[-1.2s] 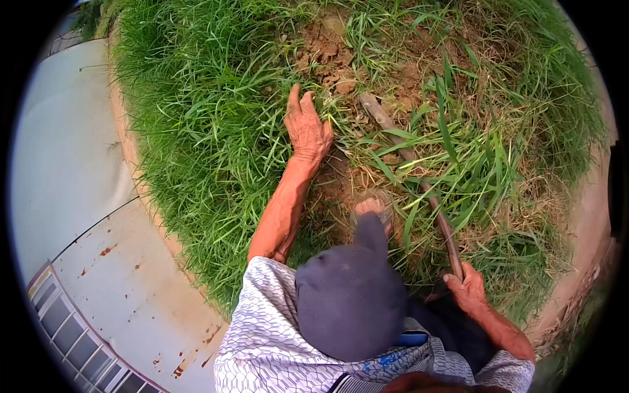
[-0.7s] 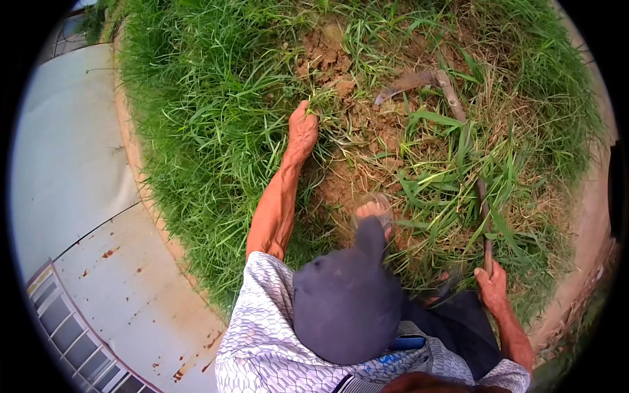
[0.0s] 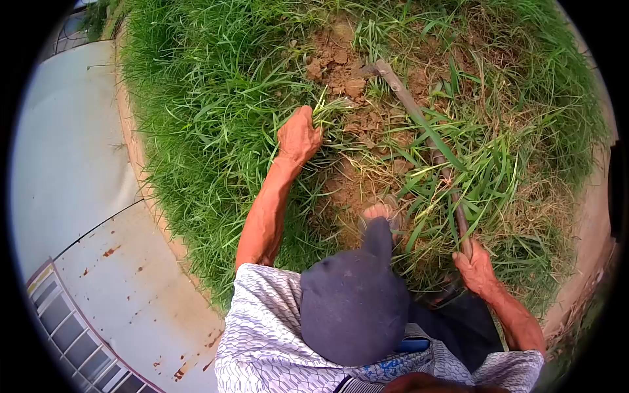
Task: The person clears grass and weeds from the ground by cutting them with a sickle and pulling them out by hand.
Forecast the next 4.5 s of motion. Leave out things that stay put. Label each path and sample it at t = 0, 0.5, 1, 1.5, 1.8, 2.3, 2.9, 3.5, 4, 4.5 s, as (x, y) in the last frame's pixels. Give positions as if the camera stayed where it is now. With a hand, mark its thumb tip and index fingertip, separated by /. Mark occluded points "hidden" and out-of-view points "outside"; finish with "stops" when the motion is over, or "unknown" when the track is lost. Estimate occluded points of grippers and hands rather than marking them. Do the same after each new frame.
long wooden-handled sickle: (435, 147) (427, 131) (421, 158) (404, 149) (419, 169) (425, 172) (463, 160) (445, 162) (455, 136) (454, 137)
bunch of green weeds: (320, 114) (279, 117) (267, 108) (303, 132) (303, 126) (300, 132) (336, 187) (342, 210) hidden hidden
left hand: (317, 125)/(308, 120) (280, 117)/(272, 112) (270, 104)/(267, 96) (300, 142)/(288, 129) (296, 136)/(290, 134) (293, 140)/(288, 137) (322, 195)/(323, 189) (333, 220)/(327, 219) (324, 210)/(316, 190) (227, 245)/(220, 240)
right hand: (456, 256)/(463, 245) (448, 227)/(452, 206) (455, 243)/(462, 233) (443, 238)/(451, 227) (454, 258)/(462, 252) (455, 267)/(464, 254) (495, 259)/(503, 247) (488, 246)/(495, 228) (503, 236)/(509, 224) (498, 236)/(503, 218)

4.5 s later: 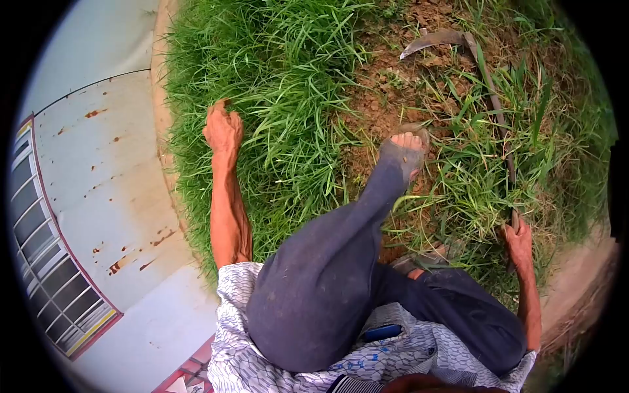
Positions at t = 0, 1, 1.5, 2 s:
left hand: (231, 109)/(226, 102) (338, 105)/(343, 95) (332, 90)/(332, 85) (327, 63)/(322, 63)

